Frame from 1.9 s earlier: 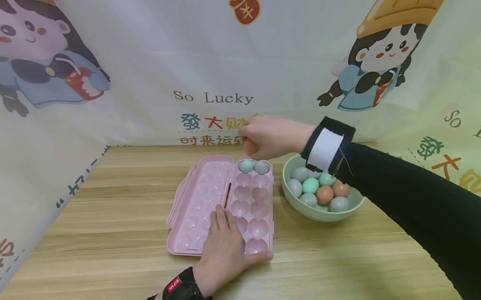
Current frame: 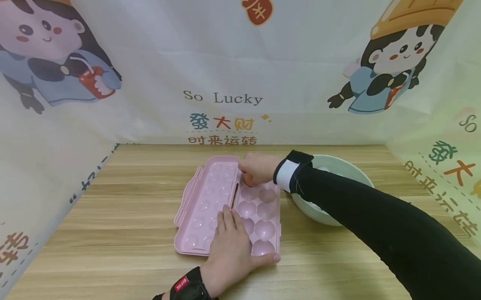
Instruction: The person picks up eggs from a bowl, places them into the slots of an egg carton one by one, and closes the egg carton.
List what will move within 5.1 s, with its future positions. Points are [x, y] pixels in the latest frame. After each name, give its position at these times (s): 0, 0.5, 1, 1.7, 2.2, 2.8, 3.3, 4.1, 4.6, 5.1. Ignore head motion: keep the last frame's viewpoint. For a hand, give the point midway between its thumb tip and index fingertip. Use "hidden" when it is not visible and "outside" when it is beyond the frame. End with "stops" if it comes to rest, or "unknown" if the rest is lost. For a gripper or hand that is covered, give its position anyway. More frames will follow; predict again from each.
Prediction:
right hand: [241, 176] [242, 177] [240, 175] [259, 163] [309, 180] [334, 201] [334, 203] stops

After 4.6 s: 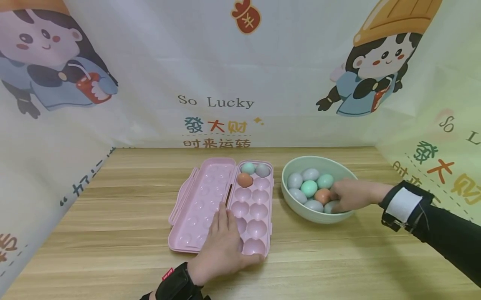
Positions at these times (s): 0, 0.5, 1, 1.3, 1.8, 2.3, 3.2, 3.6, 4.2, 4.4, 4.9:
grey egg: [332, 208] [332, 207] [331, 206] [332, 205] [332, 205] [333, 204] [331, 194] [316, 185] [284, 176] [279, 175] [268, 173]
right hand: [322, 204] [321, 203] [321, 201] [320, 201] [320, 200] [320, 200] [319, 192] [306, 184] [276, 175] [272, 175] [261, 173]

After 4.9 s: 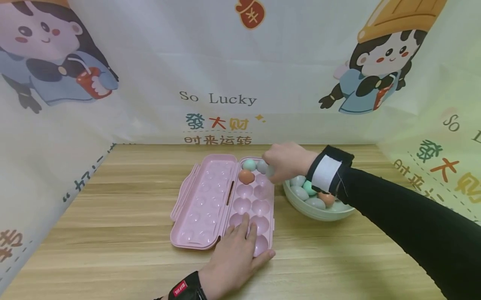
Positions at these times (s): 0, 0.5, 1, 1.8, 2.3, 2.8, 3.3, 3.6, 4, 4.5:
grey egg: [270, 171] [264, 171] [264, 174] [263, 178] stops
right hand: [263, 170] [259, 172] [256, 174] [256, 175] [252, 176] [252, 176] [252, 177] [252, 177] [255, 174] [281, 169]

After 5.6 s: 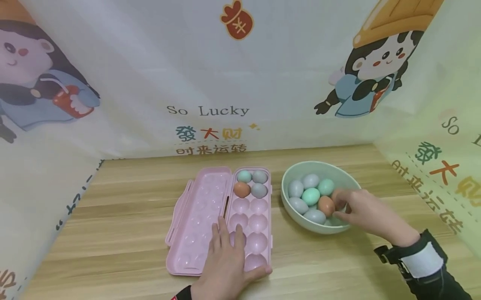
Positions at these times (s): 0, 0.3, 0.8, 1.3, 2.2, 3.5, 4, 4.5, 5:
right hand: [322, 208] [313, 212] [306, 215] [304, 211] [302, 212] stops

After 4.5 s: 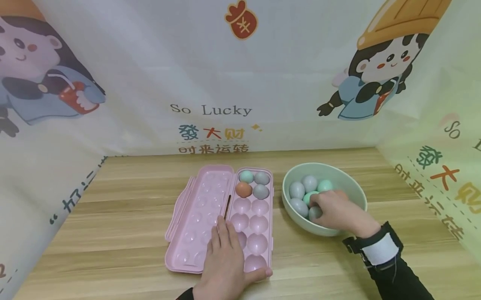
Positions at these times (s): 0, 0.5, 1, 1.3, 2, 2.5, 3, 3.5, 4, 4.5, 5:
grey egg: [316, 214] [316, 213] [317, 211] [317, 211] [317, 209] [316, 207] [315, 204] [308, 199] [293, 196] [284, 190] [269, 190]
right hand: [302, 209] [302, 209] [304, 208] [303, 207] [302, 205] [301, 203] [300, 198] [292, 194] [278, 193] [270, 188] [259, 189]

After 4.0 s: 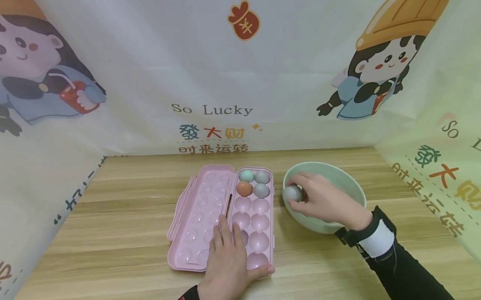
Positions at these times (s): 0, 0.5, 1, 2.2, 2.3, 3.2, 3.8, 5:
grey egg: [293, 194] [284, 188] [270, 188] [248, 199] [246, 200] [241, 205] stops
right hand: [279, 191] [270, 186] [260, 187] [239, 195] [237, 196] [234, 201] stops

